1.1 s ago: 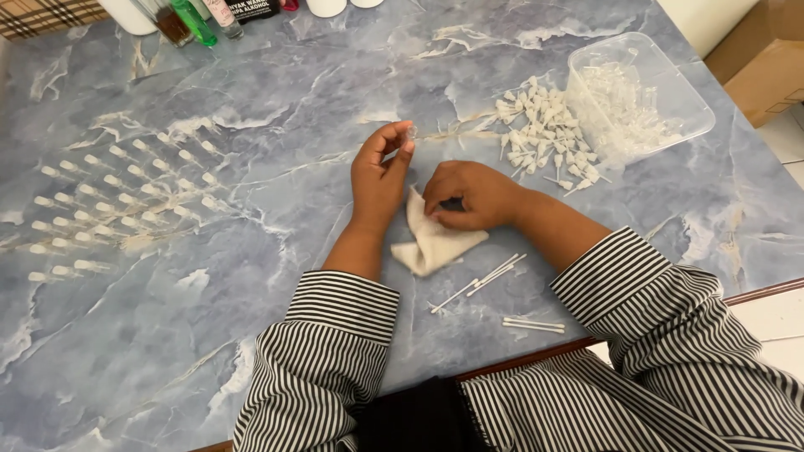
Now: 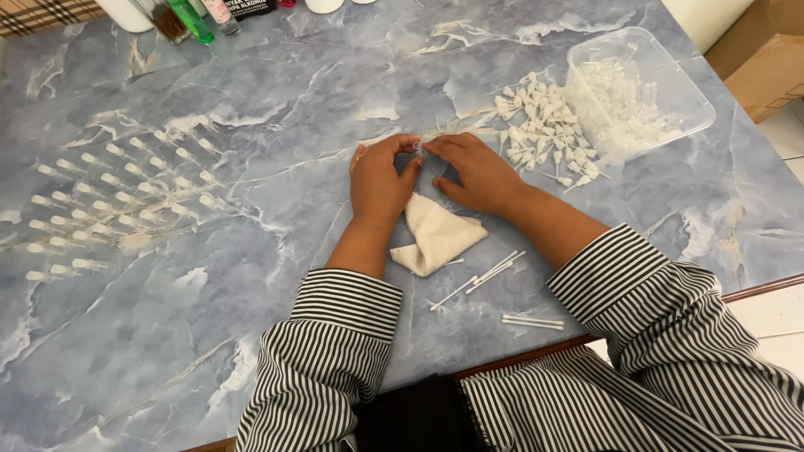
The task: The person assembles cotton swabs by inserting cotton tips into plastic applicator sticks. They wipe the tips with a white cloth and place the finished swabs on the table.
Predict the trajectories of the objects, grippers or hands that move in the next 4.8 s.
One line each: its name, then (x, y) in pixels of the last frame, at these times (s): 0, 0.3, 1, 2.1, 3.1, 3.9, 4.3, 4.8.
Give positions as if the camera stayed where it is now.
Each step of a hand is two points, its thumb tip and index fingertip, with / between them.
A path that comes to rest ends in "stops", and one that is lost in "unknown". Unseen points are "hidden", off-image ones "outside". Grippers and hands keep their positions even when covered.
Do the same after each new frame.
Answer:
white applicator tip with thin stem: hidden hidden hidden (562, 119) (562, 164) (434, 159) (431, 174) (426, 175)
left hand: (421, 160)/(417, 142) (419, 160)/(416, 140) (419, 161)/(416, 138) (543, 155)/(553, 124) (553, 166)/(549, 167) (426, 159)/(432, 151) (425, 172)/(429, 169) (417, 170)/(422, 170)
right hand: (435, 179)/(427, 147) (436, 178)/(428, 147) (437, 178)/(426, 142) (577, 116)/(568, 115) (579, 170)/(569, 161) (444, 163)/(441, 153) (437, 181)/(436, 173) (438, 178)/(435, 172)

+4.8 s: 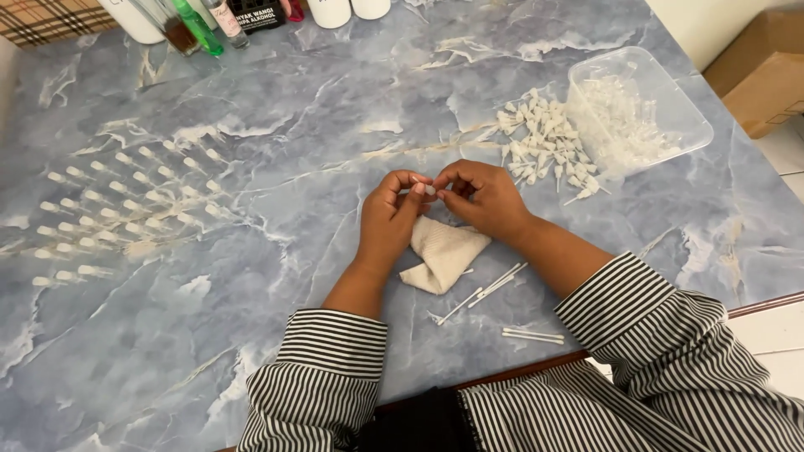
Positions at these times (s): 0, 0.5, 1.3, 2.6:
white cloth: (443, 254) (443, 254) (436, 261) (441, 196)
white applicator tip with thin stem: (427, 188) (429, 190) (400, 172) (420, 198)
left hand: (419, 184)/(424, 184) (421, 184)/(425, 179) (391, 171)/(398, 163) (435, 198)/(435, 189)
right hand: (439, 192)/(437, 186) (442, 190)/(438, 185) (444, 297)/(419, 253) (450, 176)/(442, 170)

